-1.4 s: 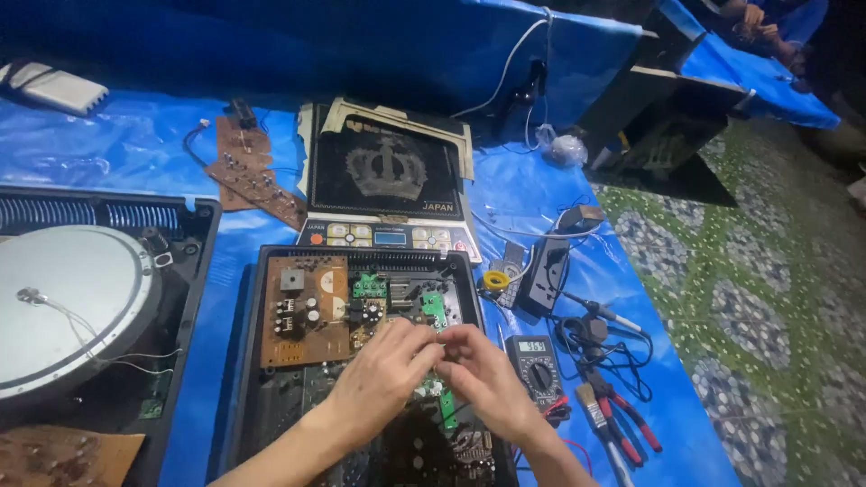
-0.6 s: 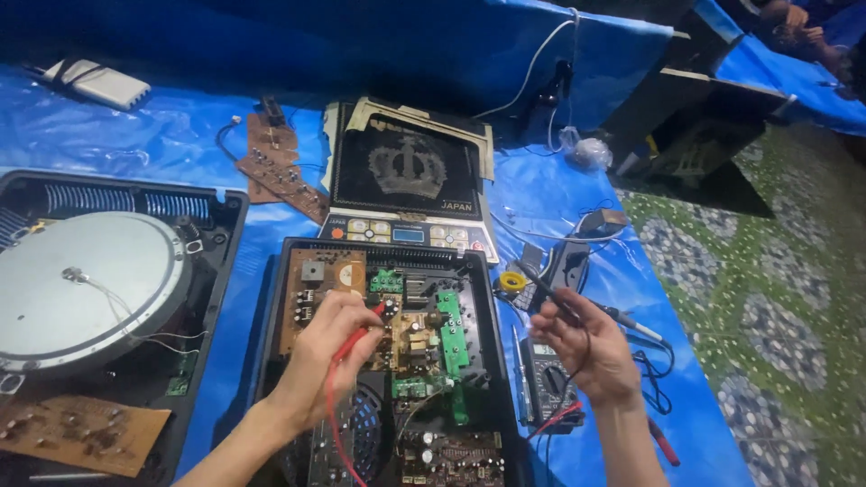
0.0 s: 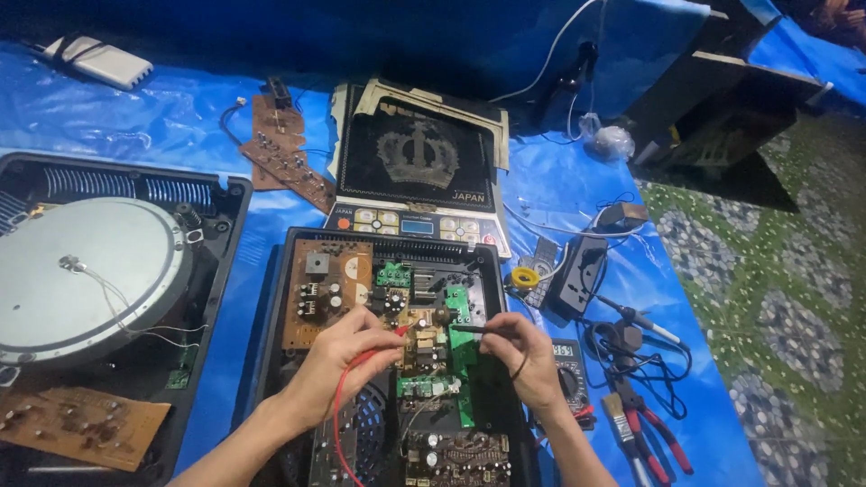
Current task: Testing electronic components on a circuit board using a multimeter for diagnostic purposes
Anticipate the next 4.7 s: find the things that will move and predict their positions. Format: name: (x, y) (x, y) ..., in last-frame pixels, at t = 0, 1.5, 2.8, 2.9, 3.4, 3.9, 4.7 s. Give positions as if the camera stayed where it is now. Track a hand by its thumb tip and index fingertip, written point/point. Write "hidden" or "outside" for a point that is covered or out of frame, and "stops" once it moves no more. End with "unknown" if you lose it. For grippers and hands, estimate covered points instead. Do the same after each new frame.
red multimeter probe: (377, 346) (385, 351) (388, 354) stops
left hand: (397, 358)/(408, 338) (397, 360)/(397, 349) (400, 366)/(400, 354) stops
right hand: (487, 338)/(486, 328) (469, 334)/(461, 323) (460, 345)/(450, 329) (462, 345)/(451, 330) (463, 350)/(454, 331) (482, 342)/(471, 330) (474, 337)/(461, 329)

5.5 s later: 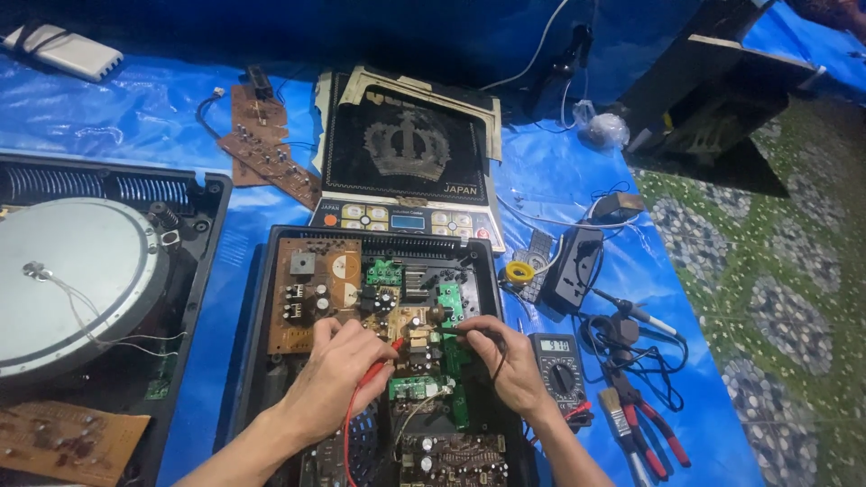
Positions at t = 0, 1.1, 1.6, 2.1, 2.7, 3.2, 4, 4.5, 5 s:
black multimeter probe: (467, 330) (453, 361) (459, 355) (476, 333) (463, 340) (463, 336) (462, 334) (462, 328) (458, 341)
right hand: (472, 334)/(457, 328) (456, 371)/(455, 360) (455, 369)/(450, 351) (498, 332)/(483, 331) (479, 340)/(467, 338) (481, 336)/(468, 335) (469, 345)/(458, 330) (466, 342)/(457, 331) (463, 348)/(453, 336)

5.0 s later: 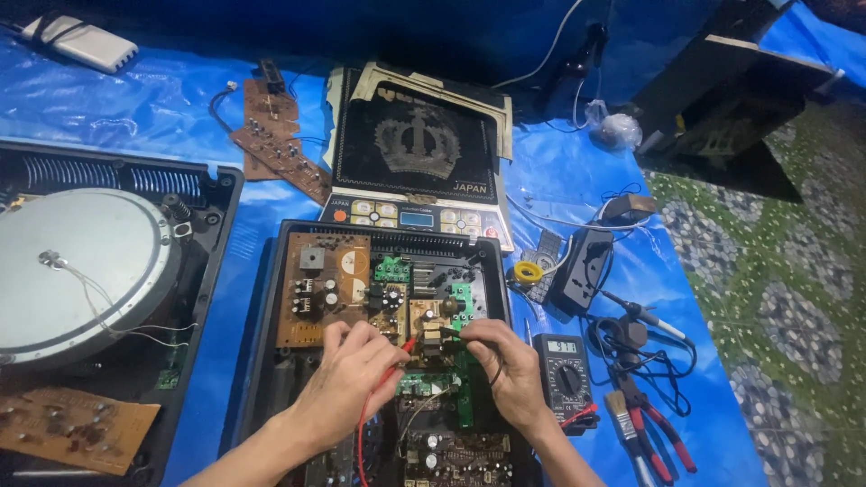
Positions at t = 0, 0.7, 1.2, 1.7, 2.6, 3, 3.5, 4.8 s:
black multimeter probe: (467, 340) (478, 334) (474, 338) (473, 336) (474, 323) stops
right hand: (471, 347)/(461, 334) (495, 335)/(485, 333) (492, 336)/(481, 334) (492, 338)/(481, 333) (494, 320)/(481, 319) (491, 319)/(478, 316) (493, 313)/(480, 312) (498, 319)/(486, 317)

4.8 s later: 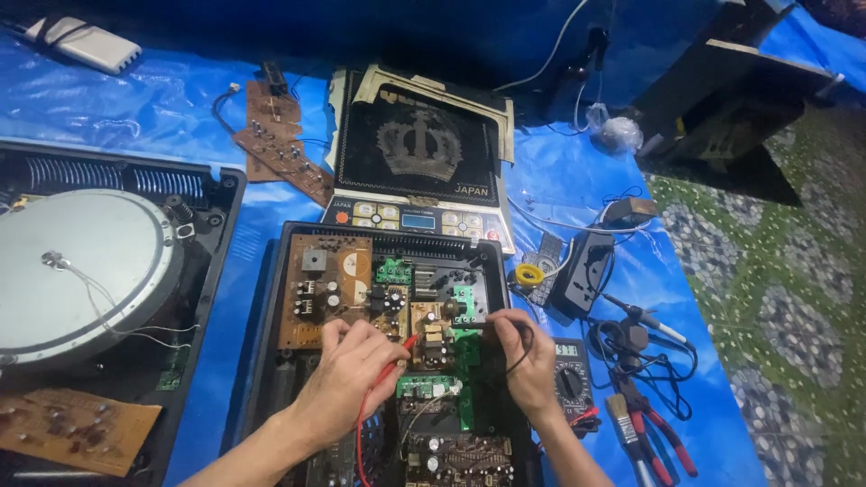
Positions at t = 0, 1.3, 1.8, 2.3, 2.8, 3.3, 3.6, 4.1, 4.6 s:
red multimeter probe: (396, 357) (407, 340) stops
black multimeter probe: (478, 325) (467, 337) (467, 337) (471, 333) (474, 329) (472, 333) (472, 332) (470, 337) (463, 345)
left hand: (403, 372)/(406, 360) (405, 364)/(415, 342) (403, 366)/(414, 341) (407, 367)/(413, 342) (406, 365)/(412, 346) stops
right hand: (500, 322)/(487, 320) (468, 347)/(461, 336) (468, 348)/(461, 334) (474, 341)/(466, 328) (478, 338)/(472, 326) (477, 343)/(467, 330) (466, 342)/(461, 325) (465, 346)/(457, 334) (459, 354)/(455, 339)

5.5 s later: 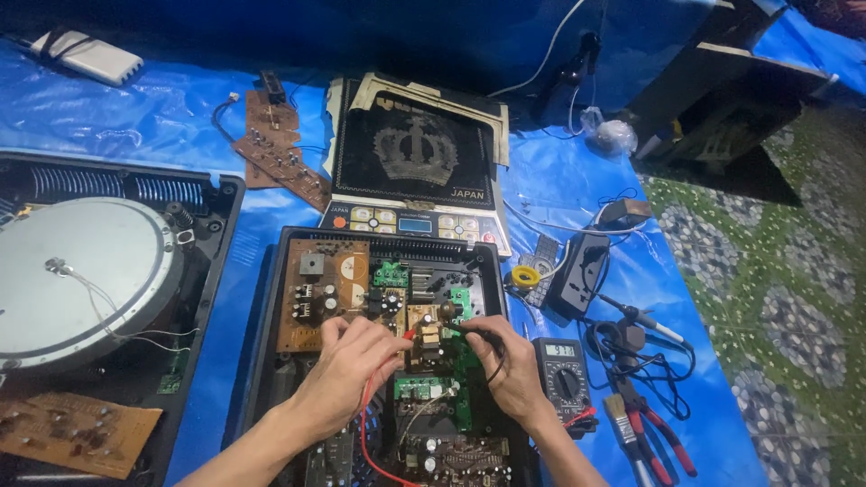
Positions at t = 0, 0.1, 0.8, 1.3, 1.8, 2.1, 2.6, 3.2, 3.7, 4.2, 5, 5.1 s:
red multimeter probe: (403, 342) (403, 342) (404, 340) (403, 341) (403, 340) (403, 340) (402, 342) (402, 347) (398, 357) (396, 364) (395, 365) (394, 355)
black multimeter probe: (468, 329) (468, 328) (469, 328) (466, 334) (453, 345) (453, 344) (465, 337) (465, 341) (474, 349) (473, 353) (477, 347) (481, 342)
left hand: (403, 367)/(411, 347) (405, 367)/(410, 349) (400, 363)/(410, 344) (400, 365)/(411, 346) (402, 367)/(411, 345) (400, 367)/(411, 346) (402, 368)/(411, 346) (405, 365)/(407, 355) (403, 367)/(409, 366) (404, 369)/(407, 373) (401, 369)/(406, 371) (396, 364)/(401, 365)
right hand: (471, 338)/(463, 327) (471, 337)/(463, 327) (472, 337)/(464, 326) (469, 342)/(459, 332) (445, 358)/(444, 344) (448, 357)/(446, 343) (461, 346)/(455, 332) (472, 349)/(463, 340) (476, 352)/(467, 348) (477, 354)/(468, 358) (480, 348)/(476, 350) (487, 341)/(480, 340)

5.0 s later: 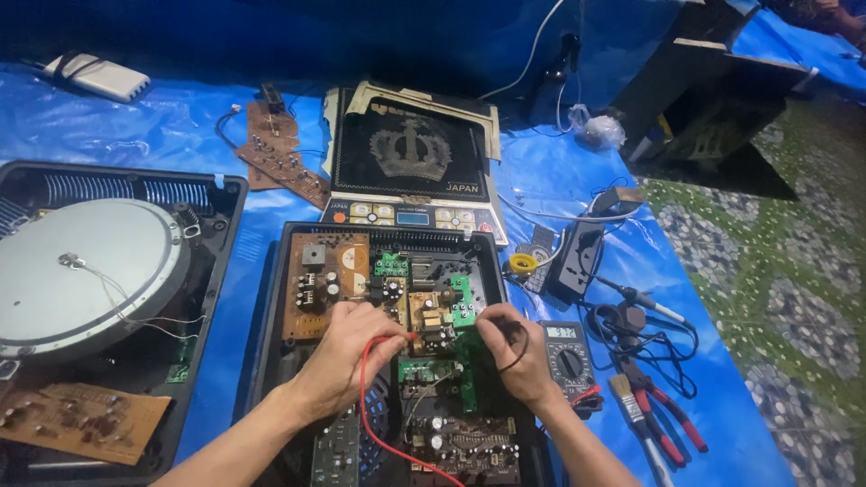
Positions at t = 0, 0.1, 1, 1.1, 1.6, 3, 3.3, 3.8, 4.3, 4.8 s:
black multimeter probe: (479, 323) (482, 319) (474, 310) (471, 310) (473, 310) (459, 320) (487, 302) (477, 297) stops
left hand: (404, 341)/(409, 345) (399, 335)/(404, 339) (402, 342)/(412, 327) stops
right hand: (481, 323)/(478, 327) (488, 317)/(482, 317) (471, 316)/(463, 312) (468, 317)/(460, 310) (470, 312)/(463, 310) (458, 327)/(452, 323) (483, 303)/(476, 304) (472, 295)/(467, 302) stops

